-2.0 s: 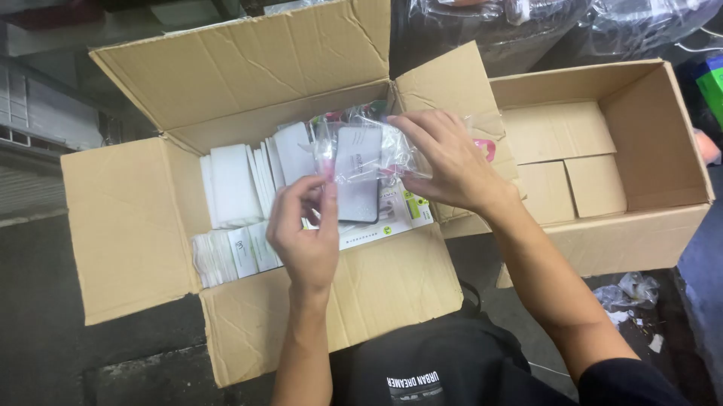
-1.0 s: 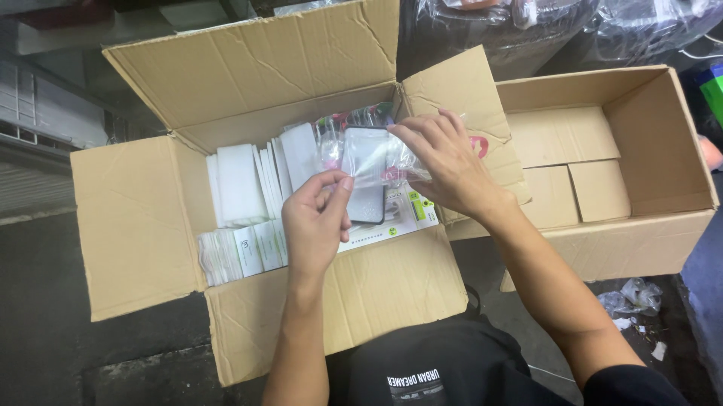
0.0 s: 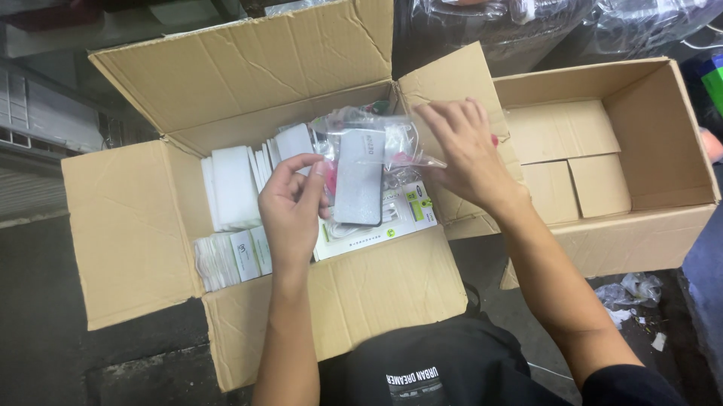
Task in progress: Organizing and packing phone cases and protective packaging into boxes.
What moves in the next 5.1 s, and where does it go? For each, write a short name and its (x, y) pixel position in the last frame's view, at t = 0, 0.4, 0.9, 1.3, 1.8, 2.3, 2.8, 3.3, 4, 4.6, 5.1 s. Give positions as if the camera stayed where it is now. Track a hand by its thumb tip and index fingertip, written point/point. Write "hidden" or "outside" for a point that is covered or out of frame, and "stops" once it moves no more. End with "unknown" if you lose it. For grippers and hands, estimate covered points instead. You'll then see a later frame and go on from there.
clear plastic bag with red label: (435, 141) (438, 138) (440, 136) (441, 135) (438, 142) (451, 147) (453, 153) (454, 173) (443, 176) (436, 172) (423, 190)
black phone case with foam lining: (360, 177) (361, 177) (357, 179) (300, 174) (307, 186) (333, 195) (337, 200) (336, 198) (335, 203) (334, 173) (328, 150)
left hand: (320, 169)/(322, 161) (344, 190)/(331, 190) (345, 191)/(334, 189) (283, 191)/(273, 184) (284, 194)/(274, 180) (312, 197)/(306, 181) (316, 197)/(316, 186) (314, 193)/(312, 177) (314, 201)/(312, 184) (313, 164)/(296, 141) (300, 141)/(256, 108)
right hand: (423, 167)/(419, 105) (423, 167)/(422, 102) (427, 166)/(425, 104) (435, 163)/(429, 104) (427, 172)/(417, 109) (419, 184)/(400, 131) (422, 189)/(402, 141) (408, 222)/(405, 154) (397, 166)/(395, 163) (401, 165)/(398, 143) (390, 162)/(383, 152)

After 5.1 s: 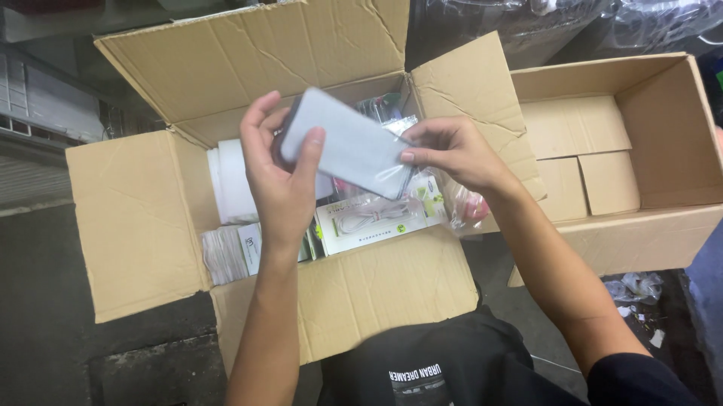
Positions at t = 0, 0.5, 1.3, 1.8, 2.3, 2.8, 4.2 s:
clear plastic bag with red label: (441, 186) (406, 197) (438, 222) (465, 226) (464, 232) (459, 232) (462, 193)
black phone case with foam lining: (346, 143) (381, 85) (468, 111) (496, 117) (498, 126) (487, 129) (460, 185)
left hand: (319, 133)/(276, 97) (364, 158)/(359, 151) (411, 159)/(409, 156) (432, 158)/(431, 155) (440, 149)/(437, 148) (452, 148)/(444, 132) (417, 143)/(427, 133)
right hand: (407, 157)/(400, 146) (419, 145)/(420, 122) (467, 170)/(518, 27) (496, 167)/(557, 32) (514, 153)/(556, 60) (500, 141)/(533, 55) (489, 150)/(488, 129)

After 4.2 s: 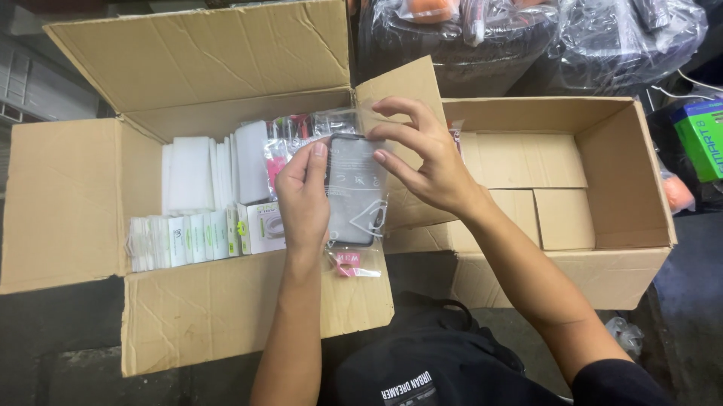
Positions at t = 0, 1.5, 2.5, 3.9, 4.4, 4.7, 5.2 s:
clear plastic bag with red label: (356, 197) (347, 220) (308, 216) (310, 195) (311, 204) (301, 153) (383, 90)
black phone case with foam lining: (354, 189) (344, 211) (308, 207) (307, 190) (307, 198) (301, 155) (379, 103)
left hand: (318, 148)/(334, 140) (304, 162)/(311, 142) (274, 179)/(265, 131) (293, 161)/(269, 134) (289, 177)/(280, 151) (266, 150)/(259, 139) (352, 152)/(348, 127)
right hand: (375, 158)/(371, 138) (360, 150)/(350, 142) (311, 163)/(310, 133) (304, 170)/(301, 148) (303, 185)/(294, 162) (321, 150)/(314, 112) (409, 138)/(472, 62)

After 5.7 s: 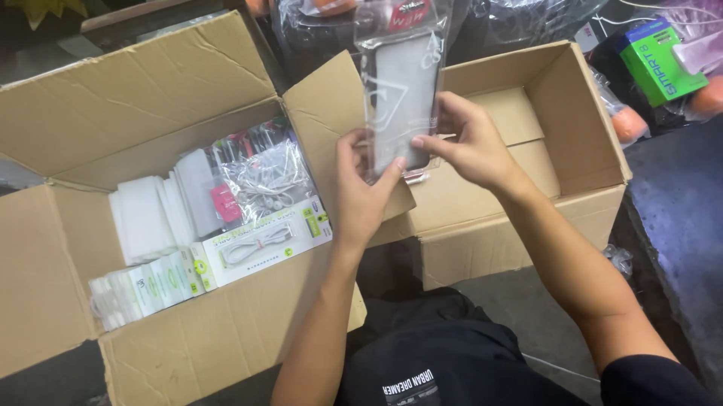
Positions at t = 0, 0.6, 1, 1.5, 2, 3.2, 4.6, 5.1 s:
clear plastic bag with red label: (402, 90) (410, 129) (409, 132) (404, 128) (417, 149) (405, 133) (387, 144) hidden
black phone case with foam lining: (403, 104) (411, 136) (410, 136) (404, 131) (421, 154) (405, 137) (388, 149) hidden
left hand: (401, 160)/(370, 133) (391, 164)/(387, 154) (389, 167)/(385, 158) (391, 164)/(388, 157) (387, 167)/(384, 160) (386, 172)/(384, 165) (266, 170)/(269, 165) (201, 205)/(192, 206)
right hand: (415, 142)/(413, 108) (426, 153)/(421, 138) (422, 146)/(429, 135) (399, 148)/(404, 129) (415, 157)/(433, 131) (408, 183)/(392, 140) (301, 192)/(288, 169) (257, 205)/(255, 184)

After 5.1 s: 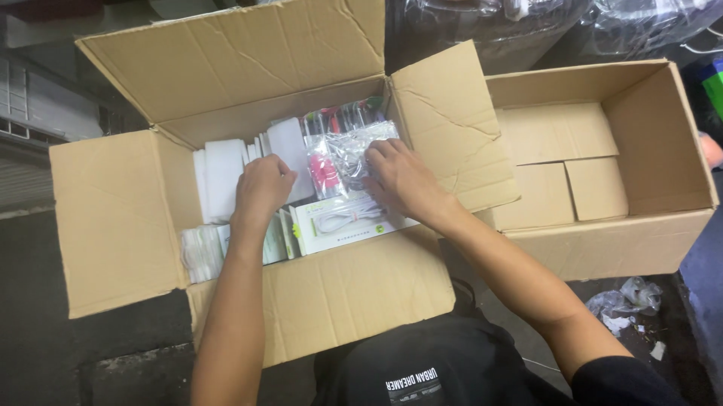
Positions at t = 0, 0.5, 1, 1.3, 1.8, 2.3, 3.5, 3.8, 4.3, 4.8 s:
white foam insert: (290, 157) (295, 155) (249, 131) (272, 122) (326, 124) (331, 131) (352, 122) (390, 121) (411, 120) (399, 142)
black phone case with camera cutouts: hidden hidden hidden hidden hidden hidden (263, 145) (338, 166) (367, 147) (390, 146)
clear plastic bag with green header: hidden hidden hidden hidden hidden hidden (253, 112) (320, 145) (345, 119) (372, 114)
left hand: (294, 175)/(284, 175) (304, 182)/(272, 156) (256, 157)/(249, 150) (273, 156)/(274, 151) (268, 154)/(262, 152) (287, 172)/(275, 171) (249, 144)/(232, 153) (318, 171)/(323, 164) (352, 155)/(355, 145) (375, 153)/(382, 140)
right hand: (367, 181)/(370, 160) (364, 179)/(368, 154) (360, 169)/(361, 148) (321, 161)/(320, 133) (340, 152)/(340, 140) (345, 158)/(345, 146) (365, 152)/(363, 141) (404, 149)/(396, 145) (428, 155)/(429, 146) (423, 169)/(430, 159)

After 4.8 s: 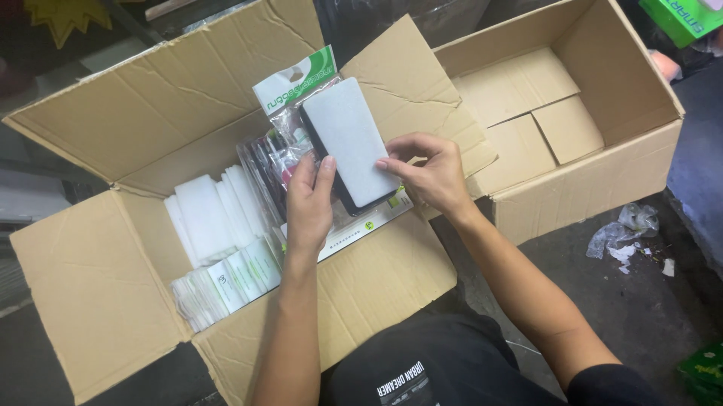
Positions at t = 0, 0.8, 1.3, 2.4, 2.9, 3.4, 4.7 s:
white foam insert: (351, 142) (301, 166) (278, 177) (299, 154) (349, 168) (357, 168) (357, 168)
black phone case with camera cutouts: (342, 149) (301, 164) (280, 176) (300, 153) (349, 168) (355, 169) (355, 169)
clear plastic bag with green header: (316, 122) (258, 140) (225, 148) (357, 88) (411, 72) (440, 73) (510, 61)
left hand: (330, 159)/(335, 144) (272, 174)/(288, 162) (273, 189)/(264, 167) (306, 185)/(297, 177) (351, 189)/(319, 170) (395, 158)/(389, 151) (451, 146)/(450, 147)
right hand: (381, 163)/(386, 152) (333, 188)/(334, 175) (315, 198)/(315, 184) (378, 149)/(380, 118) (427, 119)/(427, 110) (452, 117)/(450, 100) (513, 123)/(504, 97)

